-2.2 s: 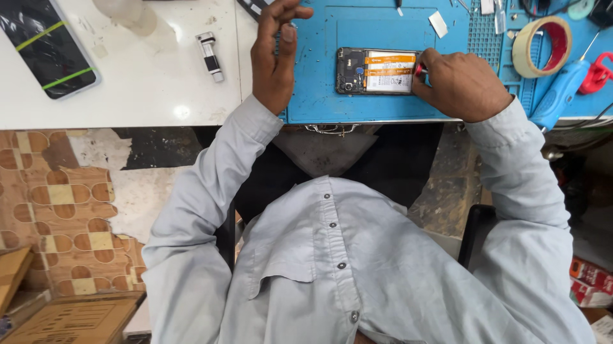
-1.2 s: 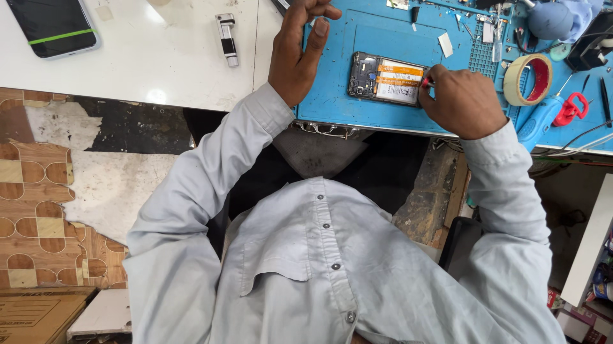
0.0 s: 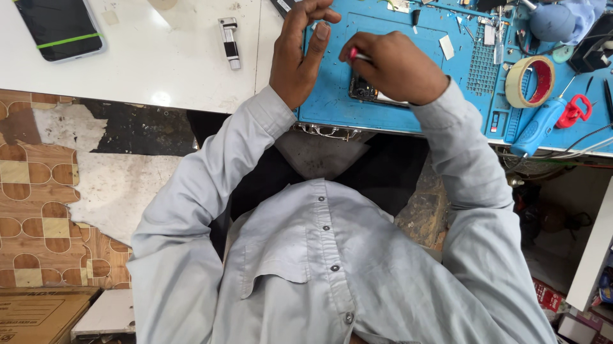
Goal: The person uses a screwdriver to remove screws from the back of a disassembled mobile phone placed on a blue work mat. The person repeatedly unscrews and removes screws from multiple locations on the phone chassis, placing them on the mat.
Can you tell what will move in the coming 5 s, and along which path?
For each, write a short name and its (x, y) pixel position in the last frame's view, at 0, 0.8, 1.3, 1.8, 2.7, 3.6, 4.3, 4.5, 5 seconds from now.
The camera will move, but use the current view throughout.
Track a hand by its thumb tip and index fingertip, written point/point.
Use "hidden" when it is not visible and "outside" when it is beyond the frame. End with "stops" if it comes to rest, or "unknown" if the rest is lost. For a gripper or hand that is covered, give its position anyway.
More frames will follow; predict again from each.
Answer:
precision screwdriver with red cap: (357, 54) (477, 94) (463, 104) (456, 105) (444, 107) hidden (443, 107) (462, 105) (474, 103)
left hand: (324, 30)/(328, 1) (353, 75)/(354, 41) (360, 109)/(373, 48) (361, 109)/(372, 49) (357, 112)/(369, 47) stops
right hand: (352, 59)/(348, 49) (463, 97)/(497, 77) (444, 110)/(471, 90) (444, 119)/(458, 113) (441, 115)/(454, 114) (438, 117)/(448, 110) (444, 113)/(454, 102) (449, 110)/(463, 98) (465, 106)/(484, 96)

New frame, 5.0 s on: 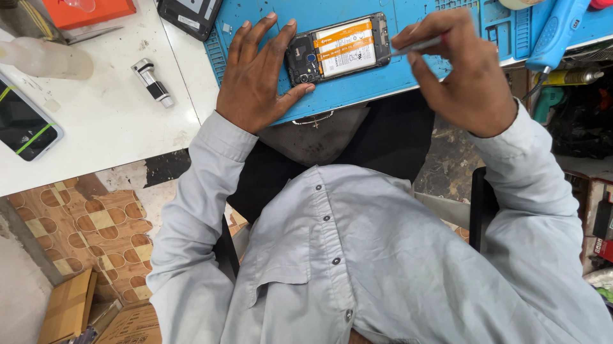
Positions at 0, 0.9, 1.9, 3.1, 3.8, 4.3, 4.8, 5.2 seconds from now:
precision screwdriver with red cap: (420, 46) (393, 39) hidden hidden (424, 51) (421, 53) (417, 58) (416, 60)
left hand: (314, 93)/(290, 24) (306, 76)/(300, 70) (314, 93)/(294, 32) (313, 91)/(292, 32) (313, 103)/(294, 33) stops
right hand: (413, 52)/(426, 35) (395, 26)/outside (409, 61)/(416, 45) (410, 58)/(418, 42) (408, 64)/(423, 44) (411, 62)/(424, 43) (413, 67)/(422, 46) (409, 61)/(417, 45)

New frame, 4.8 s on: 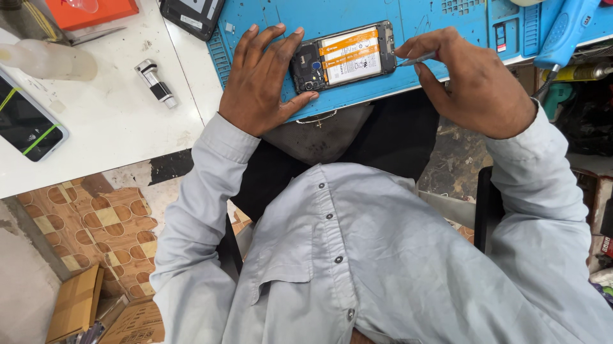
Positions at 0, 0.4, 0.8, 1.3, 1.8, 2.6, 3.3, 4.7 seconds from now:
precision screwdriver with red cap: (421, 58) (420, 60) (405, 64) (397, 56) (306, 47) (425, 2) (432, 29) (427, 37)
left hand: (317, 101)/(298, 33) (317, 102)/(298, 33) (317, 102)/(298, 33) (317, 102)/(298, 31) (253, 46)/(253, 10) (266, 44)/(259, 14) (308, 82)/(291, 31) (319, 103)/(301, 36)
right hand: (417, 67)/(427, 46) (413, 61)/(421, 45) (399, 72)/(412, 62) (396, 66)/(406, 49) (303, 57)/(308, 38) outside (422, 35)/(441, 7) (413, 47)/(428, 24)

